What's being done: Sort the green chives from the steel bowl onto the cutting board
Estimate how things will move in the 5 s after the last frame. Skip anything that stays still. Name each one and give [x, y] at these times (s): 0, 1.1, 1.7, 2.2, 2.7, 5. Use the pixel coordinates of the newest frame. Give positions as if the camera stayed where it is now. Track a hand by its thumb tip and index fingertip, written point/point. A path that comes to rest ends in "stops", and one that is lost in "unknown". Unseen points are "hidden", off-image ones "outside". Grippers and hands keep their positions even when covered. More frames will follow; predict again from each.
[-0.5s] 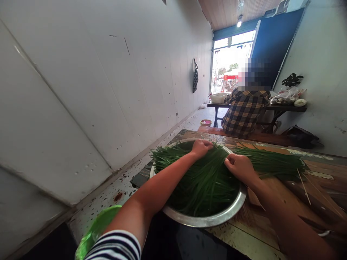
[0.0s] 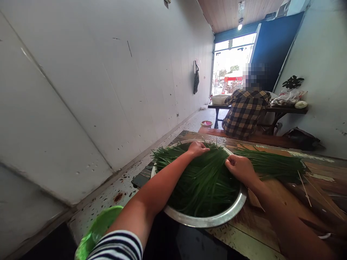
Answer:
left hand: [208, 150]/[206, 151] [209, 146]/[211, 146] [208, 146]/[211, 145] [208, 146]/[210, 146] [208, 146]/[211, 144] [209, 158]/[209, 159]

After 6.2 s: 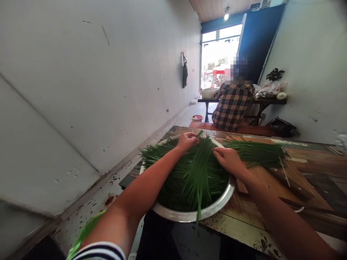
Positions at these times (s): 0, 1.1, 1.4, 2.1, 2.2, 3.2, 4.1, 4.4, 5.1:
bunch of green chives: [201, 163] [200, 162] [200, 162] [200, 161] [200, 162] [200, 162] [201, 160] [206, 150] [200, 163]
left hand: [197, 139]/[197, 137] [198, 138]/[198, 136] [199, 139]/[200, 137] [199, 135]/[199, 135] [199, 135]/[199, 135] [198, 136]/[199, 134] [200, 140]/[202, 141] [196, 150]/[196, 152] [196, 142]/[198, 143]
right hand: [213, 151]/[208, 153] [213, 152]/[210, 153] [214, 152]/[210, 153] [214, 151]/[210, 152] [214, 151]/[210, 152] [214, 152]/[210, 153] [215, 149]/[213, 150] [226, 143]/[223, 139] [214, 152]/[211, 155]

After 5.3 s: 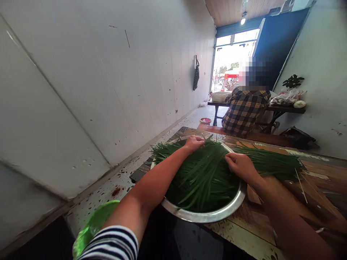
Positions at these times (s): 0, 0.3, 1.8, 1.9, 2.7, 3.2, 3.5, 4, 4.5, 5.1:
left hand: [205, 143]/[206, 142] [205, 146]/[208, 142] [211, 140]/[211, 140] [209, 139]/[211, 140] [209, 140]/[210, 140] [209, 141]/[211, 140] [211, 142]/[214, 142] [206, 152]/[206, 151] [206, 144]/[208, 143] [211, 142]/[211, 142]

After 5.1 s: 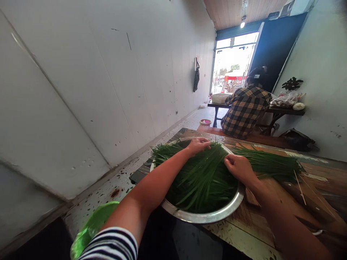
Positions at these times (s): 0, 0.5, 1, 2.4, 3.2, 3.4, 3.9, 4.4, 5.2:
left hand: [211, 143]/[211, 143] [207, 142]/[208, 141] [209, 144]/[210, 142] [211, 142]/[209, 143] [212, 143]/[210, 143] [211, 143]/[210, 143] [211, 143]/[211, 143] [212, 145]/[214, 143] [207, 155]/[208, 151]

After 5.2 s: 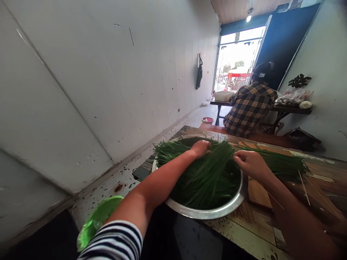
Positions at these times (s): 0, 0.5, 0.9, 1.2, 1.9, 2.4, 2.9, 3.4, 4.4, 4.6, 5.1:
left hand: [210, 153]/[211, 149] [209, 151]/[208, 150] [206, 151]/[209, 151] [209, 144]/[210, 144] [209, 142]/[209, 141] [210, 142]/[210, 142] [212, 144]/[213, 143] [204, 152]/[206, 152] [207, 143]/[207, 143] [210, 144]/[211, 144] [211, 145]/[213, 143]
right hand: [234, 157]/[233, 162] [230, 160]/[232, 165] [229, 160]/[230, 165] [227, 158]/[226, 161] [227, 158]/[225, 160] [226, 158]/[225, 160] stops

